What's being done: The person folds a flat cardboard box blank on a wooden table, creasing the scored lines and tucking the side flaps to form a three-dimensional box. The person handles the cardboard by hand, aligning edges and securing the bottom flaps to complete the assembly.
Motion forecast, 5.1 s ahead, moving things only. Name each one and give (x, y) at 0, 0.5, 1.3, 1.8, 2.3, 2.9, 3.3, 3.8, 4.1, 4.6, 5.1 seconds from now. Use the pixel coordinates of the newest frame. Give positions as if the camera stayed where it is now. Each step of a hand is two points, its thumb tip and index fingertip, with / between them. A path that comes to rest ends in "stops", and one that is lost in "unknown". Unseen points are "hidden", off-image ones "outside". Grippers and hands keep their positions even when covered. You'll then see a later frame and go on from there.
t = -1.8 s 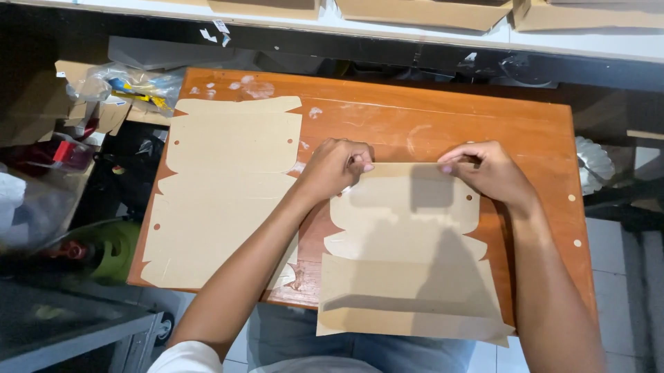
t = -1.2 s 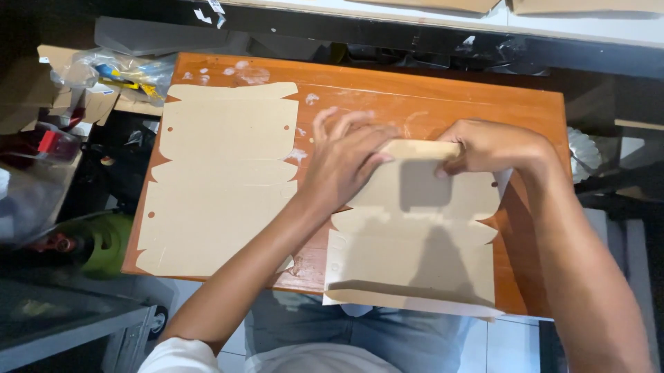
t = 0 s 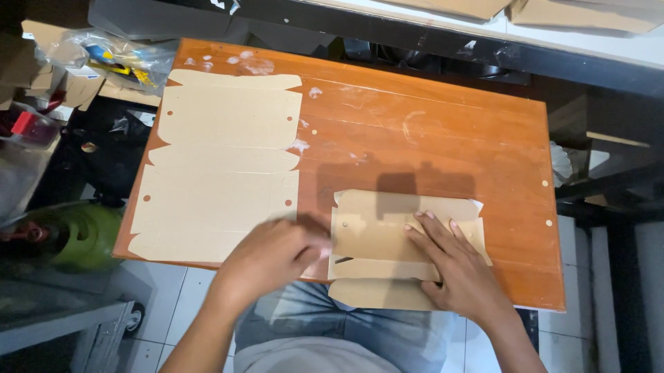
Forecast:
tan die-cut cardboard box blank: (397, 243) (403, 240) (410, 240) (404, 243) (408, 232) (395, 228) (399, 221) (391, 224) (381, 199) stops
left hand: (318, 247)/(320, 257) (387, 187)/(385, 194) (403, 191)/(406, 190) (414, 195)/(415, 194) (383, 185)/(385, 187) (359, 179)/(360, 183) (351, 173)/(353, 178) (348, 173)/(352, 176) (339, 164)/(332, 128) (346, 238)/(363, 185) (332, 138)/(325, 121)
right hand: (426, 281)/(408, 229) (420, 234)/(416, 211) (427, 197)/(419, 192) (426, 199)/(420, 191) (435, 187)/(432, 179) (440, 186)/(438, 183) (445, 170)/(445, 172) (435, 182)/(437, 180) (430, 194)/(449, 139) (405, 237)/(404, 191) (432, 156)/(437, 145)

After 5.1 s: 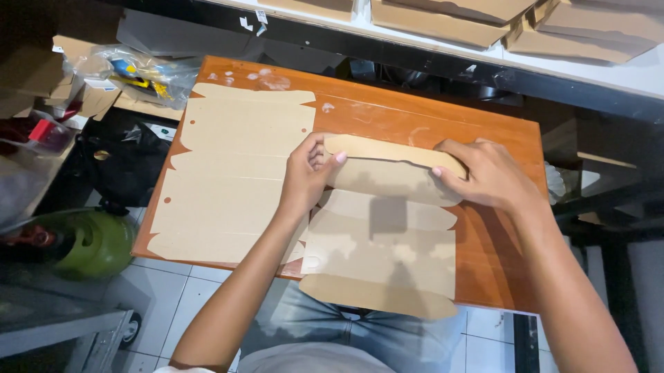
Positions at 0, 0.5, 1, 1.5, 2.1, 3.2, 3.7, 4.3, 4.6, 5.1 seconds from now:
tan die-cut cardboard box blank: (386, 216) (384, 215) (398, 198) (392, 196) (381, 170) (405, 199) (406, 200) stops
left hand: (342, 155)/(335, 139) (315, 229)/(311, 206) (336, 249)/(329, 224) (333, 246)/(323, 223) (335, 236)/(318, 209) (325, 256)/(325, 230) (318, 258)/(327, 229) (331, 265)/(340, 246) (320, 258)/(337, 241) (329, 260)/(345, 249)
right hand: (436, 173)/(440, 164) (389, 280)/(394, 260) (398, 284)/(385, 268) (365, 263)/(367, 239) (347, 272)/(345, 259) (348, 271)/(343, 251) (347, 270)/(344, 254) (353, 269)/(355, 250) (343, 273)/(338, 265) (421, 302)/(440, 289)

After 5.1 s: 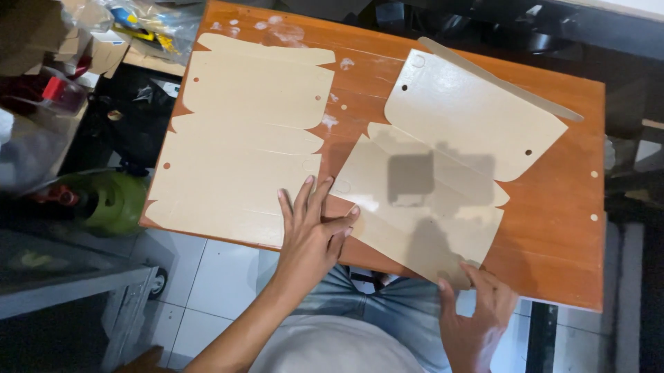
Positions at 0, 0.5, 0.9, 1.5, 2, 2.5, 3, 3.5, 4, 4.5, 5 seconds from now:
tan die-cut cardboard box blank: (438, 168) (423, 162) (419, 159) (421, 159) (420, 159) (421, 159) (421, 159) (423, 159) (429, 169) (432, 181) (429, 185)
left hand: (343, 228)/(361, 218) (388, 263)/(373, 253) (398, 270)/(418, 239) (403, 283)/(420, 237) (403, 283)/(422, 238) (408, 284)/(423, 238) (410, 281)/(425, 240) (413, 284)/(427, 240) (362, 246)/(373, 200) (368, 219)/(339, 175) (369, 225)/(369, 189)
right hand: (442, 278)/(464, 265) (481, 259)/(530, 234) (478, 253)/(495, 234) (478, 259)/(493, 246) (459, 264)/(462, 251) (449, 269)/(473, 242) (448, 265)/(477, 232) (434, 265)/(477, 230) (380, 282)/(403, 231) (360, 282)/(374, 240) (373, 257)/(373, 221)

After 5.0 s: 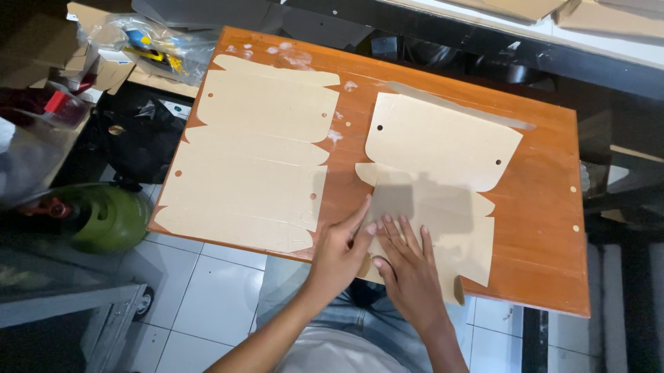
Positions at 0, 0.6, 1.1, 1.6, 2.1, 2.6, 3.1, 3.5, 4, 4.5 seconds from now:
tan die-cut cardboard box blank: (425, 191) (421, 191) (428, 190) (433, 188) (435, 192) (437, 191) (436, 194) (434, 194) (425, 205) (415, 207)
left hand: (371, 227)/(371, 194) (423, 261)/(403, 215) (420, 259)/(404, 220) (390, 272)/(396, 246) (393, 291)/(388, 245) (380, 281)/(394, 238) (380, 278)/(389, 243) (380, 286)/(396, 228) (418, 329)/(415, 242) (433, 293)/(412, 242)
right hand: (374, 259)/(374, 226) (417, 242)/(407, 218) (404, 218)/(399, 199) (380, 229)/(384, 196) (373, 244)/(384, 204) (387, 229)/(388, 192) (384, 241)/(382, 211) (467, 265)/(512, 242) (485, 253)/(499, 235) (463, 256)/(488, 235)

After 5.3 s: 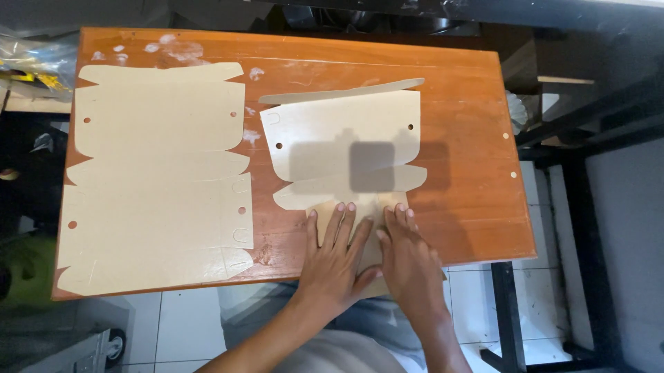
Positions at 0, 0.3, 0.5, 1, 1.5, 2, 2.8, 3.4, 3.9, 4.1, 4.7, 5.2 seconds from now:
tan die-cut cardboard box blank: (353, 190) (352, 187) (351, 187) (351, 187) (356, 186) (357, 185) (362, 183) (369, 182) (367, 187) (363, 186) (365, 191) (358, 195)
left hand: (381, 269)/(368, 220) (396, 273)/(394, 226) (395, 272)/(392, 226) (396, 268)/(392, 221) (384, 254)/(389, 219) (324, 218)/(301, 173) (323, 209)/(281, 172) (328, 212)/(299, 179) (306, 193)/(311, 180) (314, 192)/(326, 189) (296, 185)/(307, 187) (312, 196)/(316, 211)
right hand: (382, 232)/(387, 210) (396, 224)/(396, 207) (389, 225)/(403, 189) (393, 269)/(408, 227) (417, 191)/(425, 205) (390, 186)/(430, 162) (392, 194)/(424, 169) (391, 195)/(423, 169) (391, 199)/(410, 171) (392, 200)/(407, 169) (414, 194)/(425, 192) (410, 196)/(405, 183)

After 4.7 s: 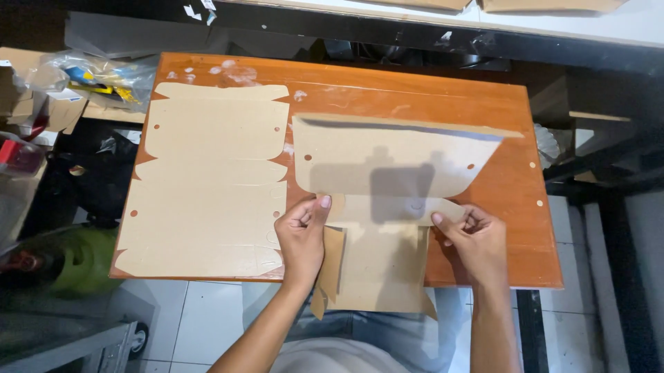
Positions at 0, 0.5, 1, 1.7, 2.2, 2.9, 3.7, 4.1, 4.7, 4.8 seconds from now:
tan die-cut cardboard box blank: (386, 211) (379, 215) (389, 216) (387, 221) (400, 242) (445, 243) (443, 237) (440, 233) (434, 237) (435, 237)
left hand: (322, 200)/(331, 203) (335, 212)/(338, 226) (331, 212)/(337, 227) (342, 215)/(347, 219) (349, 245)/(350, 244) (367, 210)/(372, 190) (368, 216)/(363, 175) (368, 210)/(373, 185) (390, 227)/(387, 185) (394, 230)/(387, 188)
right hand: (434, 219)/(445, 217) (430, 220)/(426, 207) (445, 209)/(443, 204) (436, 216)/(435, 222) (470, 195)/(473, 185) (400, 183)/(403, 180) (391, 196)/(377, 173) (388, 211)/(379, 200) (387, 221)/(391, 190) (386, 221)/(395, 189)

